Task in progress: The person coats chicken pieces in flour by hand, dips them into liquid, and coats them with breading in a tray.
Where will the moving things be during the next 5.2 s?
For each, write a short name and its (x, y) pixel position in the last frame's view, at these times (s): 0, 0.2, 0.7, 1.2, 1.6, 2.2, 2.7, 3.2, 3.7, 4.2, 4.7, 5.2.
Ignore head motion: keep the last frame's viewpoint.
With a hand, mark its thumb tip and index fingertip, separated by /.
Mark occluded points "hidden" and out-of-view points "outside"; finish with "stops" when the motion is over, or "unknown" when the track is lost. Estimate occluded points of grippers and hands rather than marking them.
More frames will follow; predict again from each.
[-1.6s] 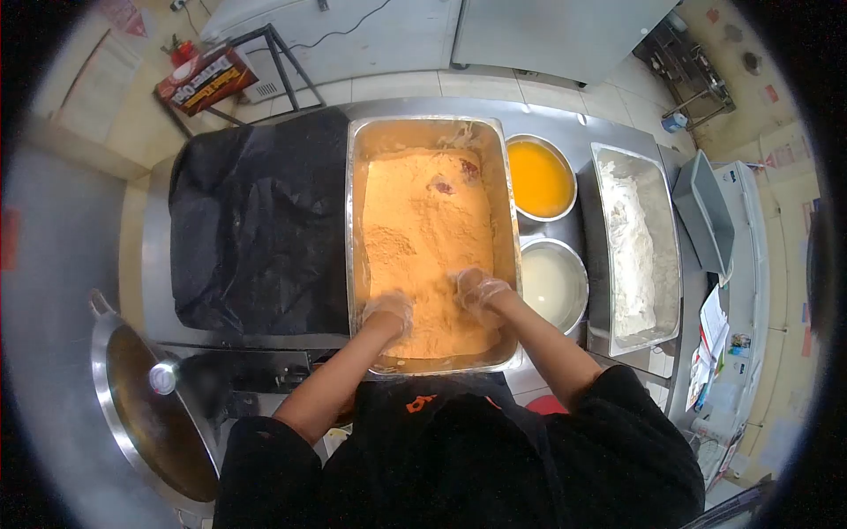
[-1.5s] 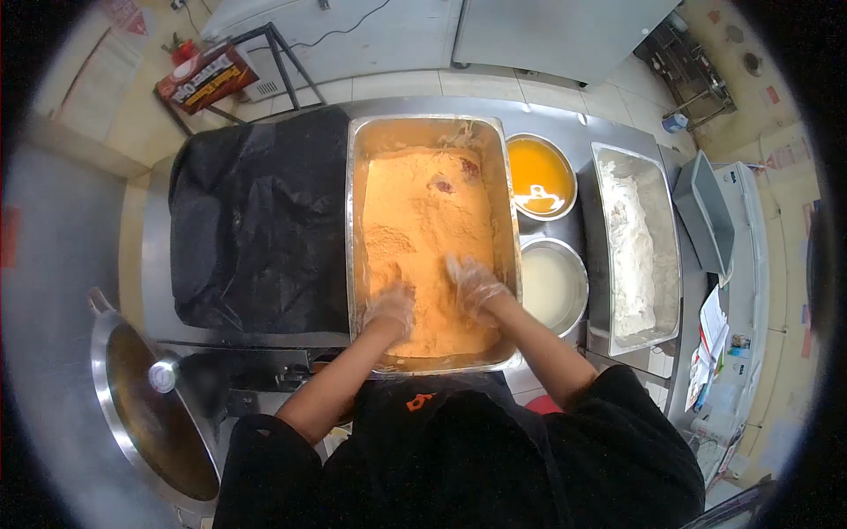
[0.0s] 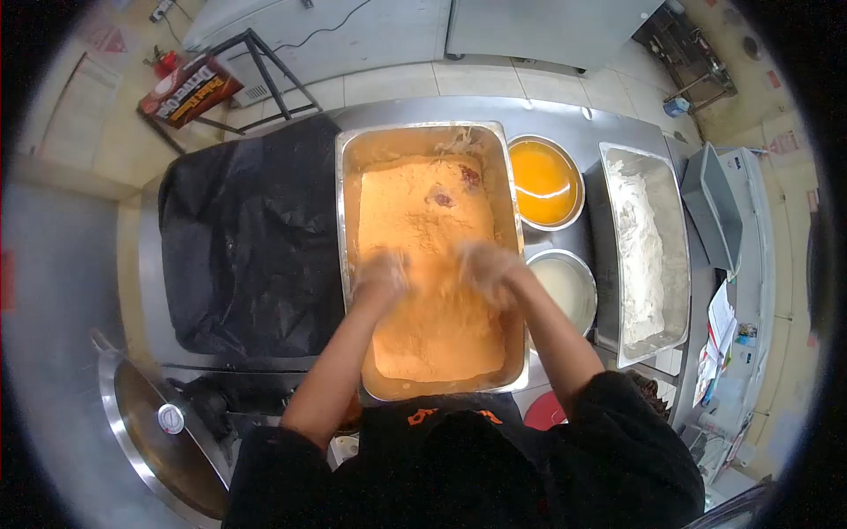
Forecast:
orange-breaded chicken piece: (441, 198) (441, 198) (424, 250) (441, 306) stops
orange-breaded chicken piece: (468, 177) (467, 171) hidden hidden hidden hidden hidden hidden (479, 302) stops
left hand: (410, 294)/(402, 268) (418, 224)/(406, 185) (411, 294)/(400, 269) (417, 319)/(415, 310) (413, 291)/(419, 269) (404, 313)/(410, 295) (404, 311)/(405, 288) (418, 321)/(408, 307) (412, 345)/(410, 324) (410, 335)/(401, 323) (411, 254)/(409, 231) (396, 289)/(404, 273)
right hand: (466, 280)/(469, 268) (459, 187)/(459, 167) (461, 267)/(456, 249) (459, 299)/(458, 291) (470, 314)/(469, 302) (477, 315)/(471, 307) (464, 305)/(461, 295) (455, 319)/(472, 291) (445, 319)/(465, 308) (473, 331)/(466, 316) (466, 241)/(462, 238) (463, 272)/(461, 267)

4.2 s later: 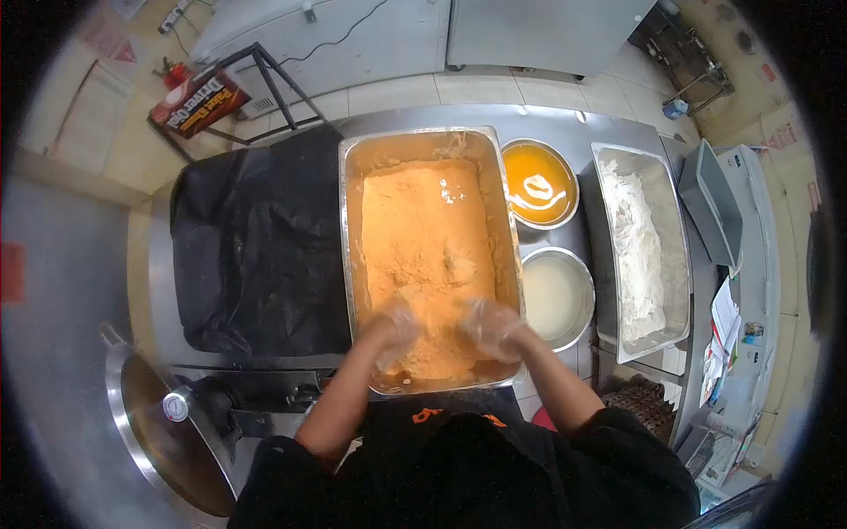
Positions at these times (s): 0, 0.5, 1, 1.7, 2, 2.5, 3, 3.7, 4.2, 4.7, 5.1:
left hand: (411, 331)/(402, 319) (411, 254)/(409, 232) (397, 287)/(406, 273) (413, 289)/(416, 275) (418, 281)/(425, 262) (411, 286)/(416, 270) (410, 288)/(411, 308) (427, 348)/(421, 347) (399, 276)/(397, 259) (404, 262)/(408, 248) (396, 307)/(393, 301)
right hand: (470, 325)/(464, 312) (463, 240)/(460, 237) (462, 271)/(459, 266) (462, 297)/(467, 288) (469, 302)/(471, 293) (456, 304)/(457, 294) (455, 304)/(459, 301) (452, 354)/(445, 343) (444, 238)/(454, 230) (448, 243)/(451, 234) (472, 256)/(486, 251)

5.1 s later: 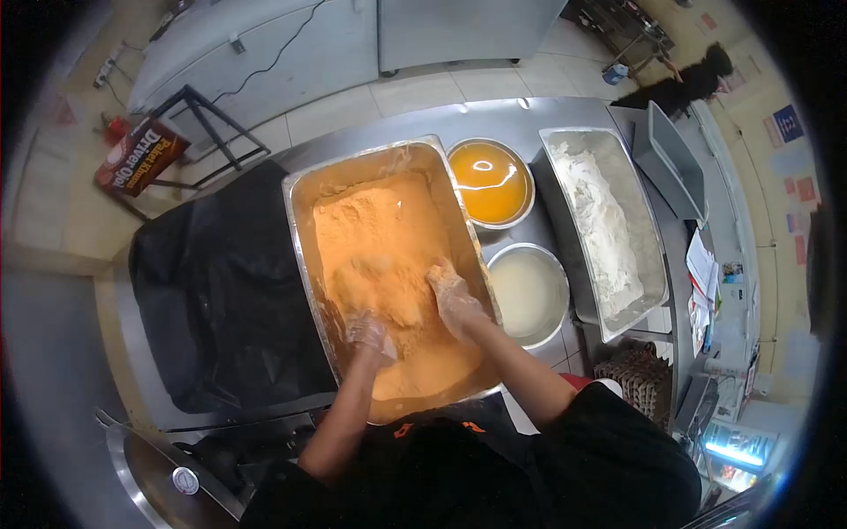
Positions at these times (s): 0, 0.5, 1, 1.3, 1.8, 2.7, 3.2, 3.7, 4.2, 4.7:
left hand: (372, 333)/(368, 327) (390, 357)/(382, 345) (391, 348)/(376, 325) (528, 333)/(516, 320) (615, 304)/(604, 288) (612, 252)/(594, 228) (605, 270)/(585, 253) (609, 276)/(597, 282) (620, 286)/(611, 287) (593, 275)/(584, 255)
right hand: (437, 277)/(450, 267) (453, 357)/(457, 354) (462, 364)/(446, 345) (582, 358)/(573, 356) (630, 292)/(624, 281) (611, 229)/(605, 226) (623, 270)/(614, 257) (623, 289)/(620, 285) (632, 283)/(624, 277) (639, 244)/(625, 230)

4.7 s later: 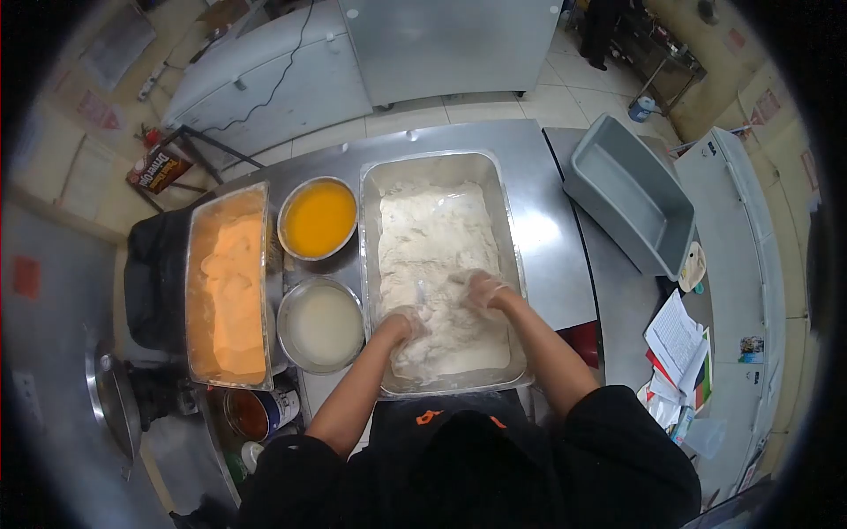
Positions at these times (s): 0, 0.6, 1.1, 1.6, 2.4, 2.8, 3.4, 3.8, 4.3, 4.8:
floured chicken piece: hidden hidden hidden hidden hidden (416, 307) (418, 304) (297, 315) stops
floured chicken piece: hidden hidden hidden hidden hidden (447, 296) (462, 313) (342, 319) (316, 312) (324, 309)
left hand: (422, 327)/(422, 302) (415, 309)/(410, 277) (429, 317)/(412, 296) (413, 317)/(406, 302) (415, 309)/(409, 299) (404, 311)/(399, 302) (415, 315)/(401, 310) (289, 327)/(280, 325) (293, 328)/(295, 320) (300, 333)/(303, 328)
right hand: (465, 298)/(454, 277) (451, 305)/(444, 285) (464, 296)/(456, 282) (466, 291)/(467, 288) (441, 298)/(446, 290) (463, 298)/(475, 295) (462, 310)/(475, 308) (341, 321)/(353, 303) (315, 327)/(317, 323) (325, 337)/(323, 332)

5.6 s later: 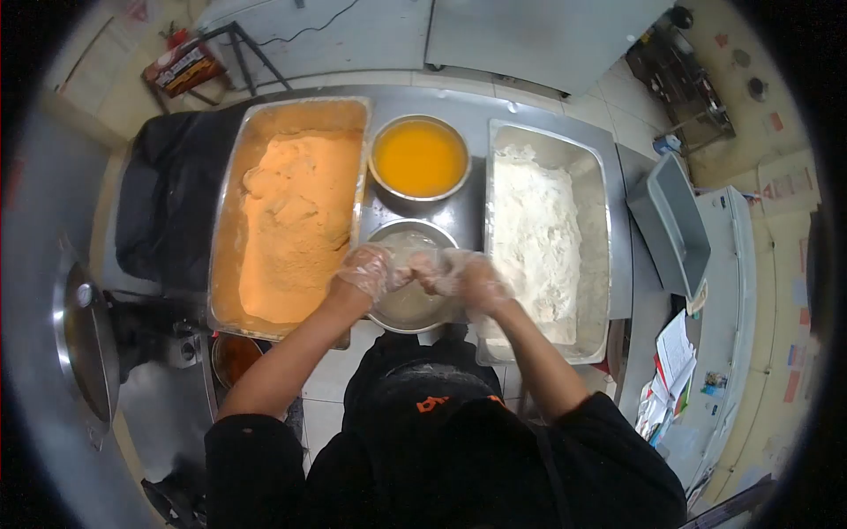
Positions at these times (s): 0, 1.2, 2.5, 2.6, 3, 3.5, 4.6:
floured chicken piece: (397, 274) (516, 247) stops
floured chicken piece: (429, 271) (536, 222) stops
floured chicken piece: hidden hidden (518, 272) (518, 272) (520, 271) (528, 280) (430, 264)
floured chicken piece: hidden hidden (555, 265) (552, 264) (545, 254) (551, 264) (470, 269)
left hand: (396, 269)/(388, 262) (520, 318)/(518, 288) (542, 270)/(524, 263) (540, 270)/(522, 261) (543, 273)/(533, 260) (555, 291)/(544, 278) (443, 285)/(438, 276)
right hand: (428, 276)/(451, 275) (561, 273)/(556, 261) (569, 285)/(570, 275) (566, 275)/(570, 263) (557, 257)/(561, 252) (572, 248)/(576, 244) (482, 272)/(480, 266)

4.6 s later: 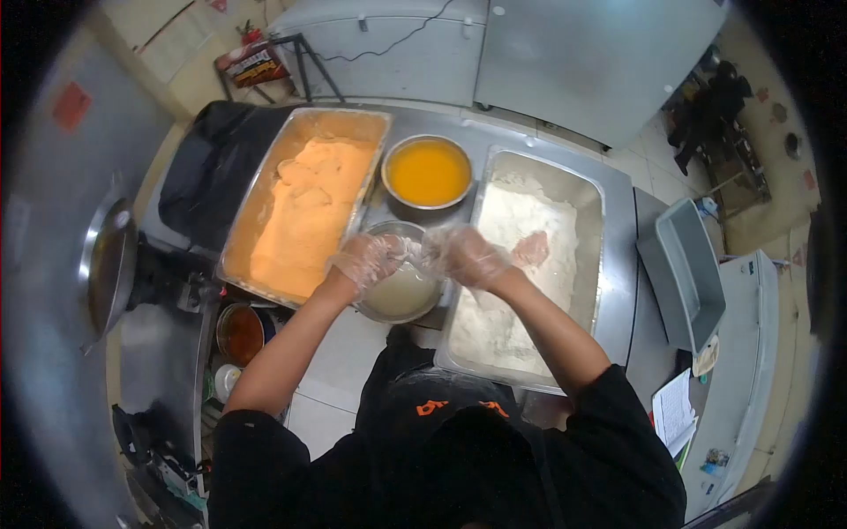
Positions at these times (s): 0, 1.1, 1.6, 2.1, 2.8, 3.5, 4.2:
floured chicken piece: (404, 253) (394, 263) (394, 255) (471, 269) (501, 282) stops
floured chicken piece: (431, 257) (409, 269) (406, 265) (512, 259) (543, 271) stops
floured chicken piece: hidden hidden hidden hidden (530, 326) (553, 317) (394, 257)
left hand: (398, 260)/(397, 253) (376, 258)/(375, 258) (365, 242)/(367, 241) (485, 242)/(486, 234) (540, 346)/(536, 317) (510, 340)/(496, 311) (489, 353)/(486, 343)
right hand: (436, 256)/(437, 252) (391, 262)/(397, 259) (392, 249)/(406, 257) (545, 236)/(547, 230) (543, 325)/(548, 302) (561, 306)/(566, 307) (396, 265)/(399, 263)

